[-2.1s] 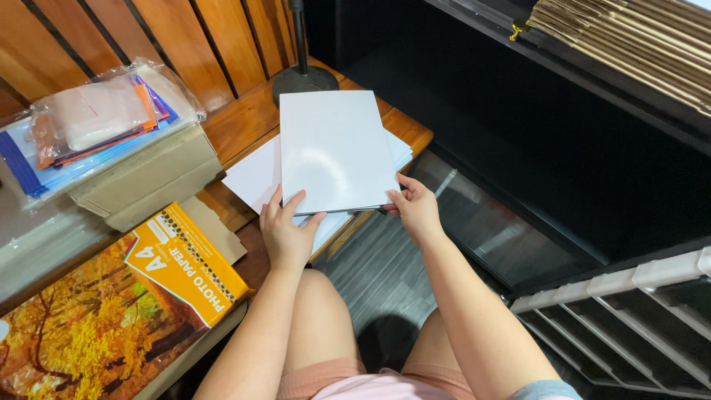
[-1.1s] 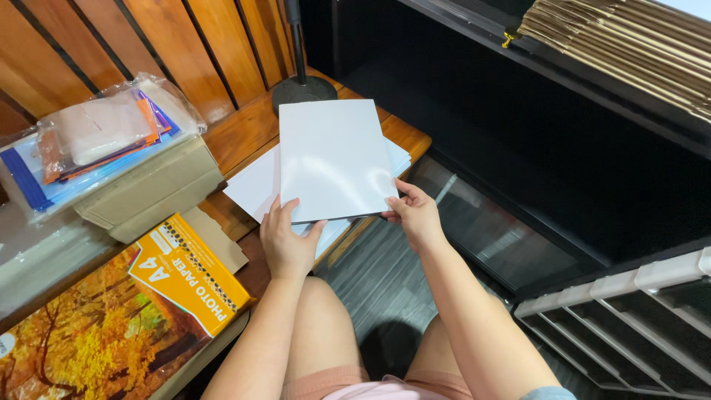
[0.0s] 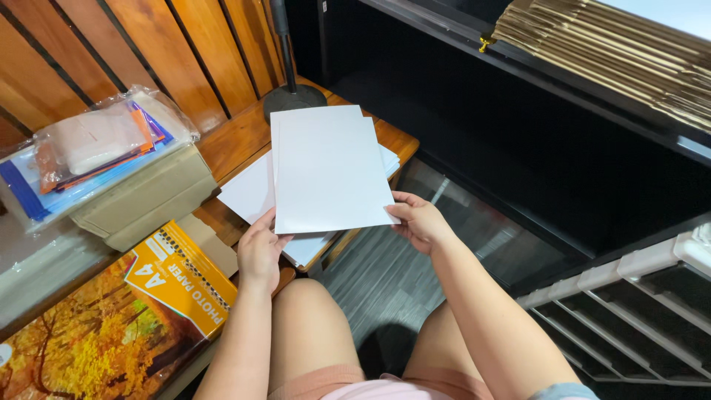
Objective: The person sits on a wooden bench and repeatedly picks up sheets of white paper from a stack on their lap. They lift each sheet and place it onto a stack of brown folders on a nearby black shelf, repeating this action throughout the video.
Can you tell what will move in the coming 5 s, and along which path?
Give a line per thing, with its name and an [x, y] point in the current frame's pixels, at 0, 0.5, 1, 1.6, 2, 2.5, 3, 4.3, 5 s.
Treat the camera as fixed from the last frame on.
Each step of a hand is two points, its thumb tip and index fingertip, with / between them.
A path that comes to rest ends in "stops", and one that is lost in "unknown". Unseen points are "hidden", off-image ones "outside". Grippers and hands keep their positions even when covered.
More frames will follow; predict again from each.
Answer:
glossy white paper sheet: [330, 173] [331, 173] [347, 129] outside outside outside outside outside outside
left hand: [274, 237]/[273, 211] [302, 235]/[278, 203] [302, 212]/[272, 170] [448, 68]/outside [567, 9]/outside outside outside outside [610, 6]/outside
right hand: [386, 207]/[389, 195] [384, 211]/[389, 189] [416, 184]/[423, 150] [647, 65]/[678, 13] outside outside outside outside outside

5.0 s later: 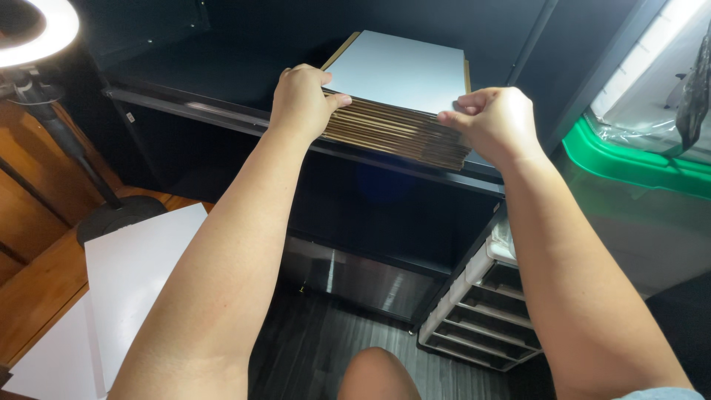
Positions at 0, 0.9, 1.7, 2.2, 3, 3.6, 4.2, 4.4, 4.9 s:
left hand: [350, 99]/[328, 75] [337, 99]/[331, 81] [298, 95]/[324, 82] [324, 103]/[306, 85] [317, 97]/[309, 93] [317, 95]/[313, 94] [320, 91]/[313, 78] [315, 88]/[307, 75] [310, 85]/[308, 76]
right hand: [438, 116]/[458, 106] [449, 119]/[448, 118] [462, 127]/[448, 124] [452, 121]/[456, 123] [455, 122]/[450, 120] [455, 125]/[446, 122] [454, 124]/[473, 106] [458, 124]/[469, 113] [457, 123]/[466, 119]

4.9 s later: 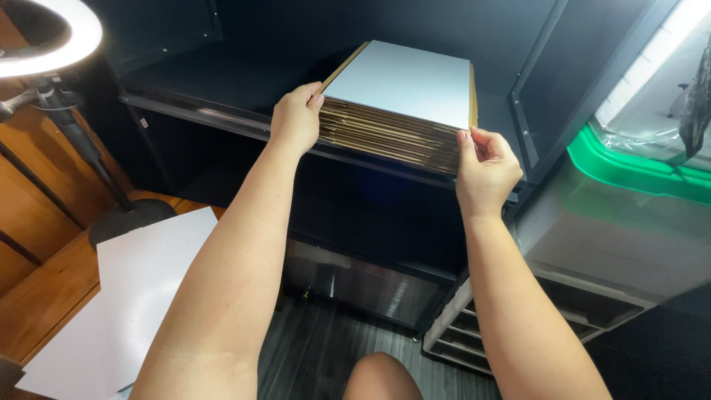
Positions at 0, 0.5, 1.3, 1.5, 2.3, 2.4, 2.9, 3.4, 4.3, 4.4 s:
left hand: [321, 94]/[318, 86] [324, 98]/[319, 87] [258, 247]/[253, 231] [171, 331]/[164, 319] [159, 370]/[106, 344] [168, 363]/[135, 335] [162, 361]/[143, 337] stops
right hand: [463, 132]/[472, 127] [462, 134]/[474, 129] [412, 186]/[420, 183] [331, 240]/[332, 234] [221, 332]/[219, 304] [221, 332]/[220, 302] [220, 332]/[223, 301] [218, 332]/[223, 301] [223, 328]/[223, 304] [223, 325]/[222, 304]

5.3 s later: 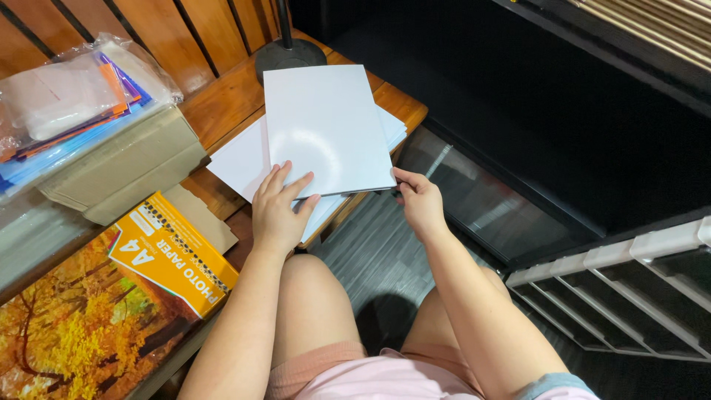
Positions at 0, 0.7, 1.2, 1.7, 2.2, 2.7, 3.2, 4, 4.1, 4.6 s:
glossy white paper sheet: [325, 128] [325, 127] [325, 127] [325, 125] [325, 123] [324, 126] [325, 128] [334, 146] stops
left hand: [318, 196]/[312, 175] [319, 194]/[311, 176] [319, 193]/[310, 175] [318, 189]/[303, 175] [317, 183]/[274, 166] [318, 197]/[286, 175] [318, 198]/[283, 175] [293, 216]/[267, 191] [281, 212]/[262, 190] [272, 194]/[269, 180]
right hand: [404, 186]/[395, 170] [401, 184]/[395, 169] [398, 184]/[395, 171] [397, 181]/[395, 169] [395, 165]/[395, 160] [384, 166]/[394, 152] [385, 168]/[393, 151] [394, 194]/[402, 176] [394, 188]/[399, 173] [392, 183]/[393, 168]

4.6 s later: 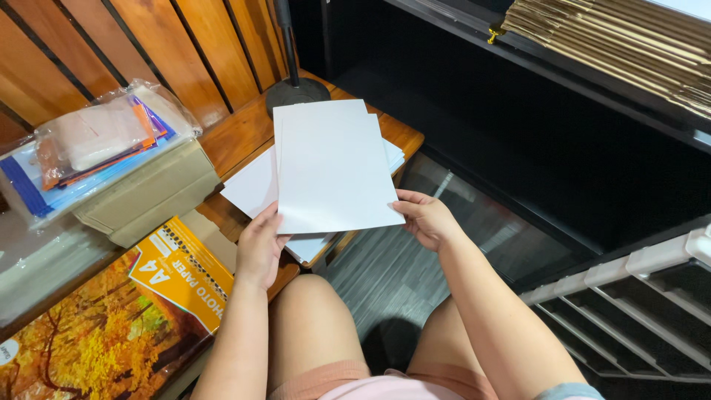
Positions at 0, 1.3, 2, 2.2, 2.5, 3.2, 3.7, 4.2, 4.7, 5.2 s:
glossy white paper sheet: [336, 171] [334, 167] outside outside outside outside outside outside outside outside
left hand: [278, 217]/[276, 204] [305, 236]/[274, 199] [374, 132]/[318, 54] [461, 69]/outside outside outside outside outside outside outside
right hand: [388, 205]/[390, 192] [391, 206]/[394, 183] [555, 100]/[565, 59] [676, 55]/[699, 7] outside outside outside outside outside outside

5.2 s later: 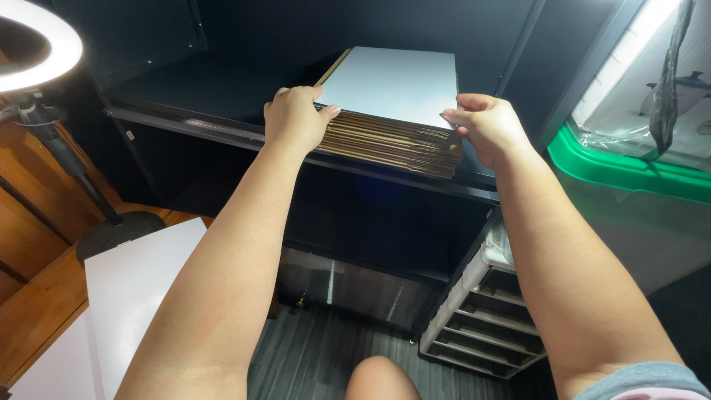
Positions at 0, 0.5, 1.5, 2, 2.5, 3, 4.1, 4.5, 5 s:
glossy white paper sheet: [394, 84] [395, 85] [388, 110] [388, 110] [388, 110] hidden hidden hidden hidden
left hand: [329, 110]/[316, 94] [331, 111]/[315, 96] [333, 128]/[315, 104] [237, 302]/[220, 281] [150, 384]/[129, 365] [146, 389]/[80, 385] [141, 389]/[114, 369] [139, 390]/[115, 368] [140, 390]/[122, 368]
right hand: [442, 113]/[459, 99] [441, 112]/[458, 98] [416, 151]/[419, 124] [392, 192]/[407, 145] [282, 301]/[271, 270] [215, 350]/[207, 320] [224, 355]/[211, 318] [226, 355]/[210, 318] [228, 353]/[222, 312]

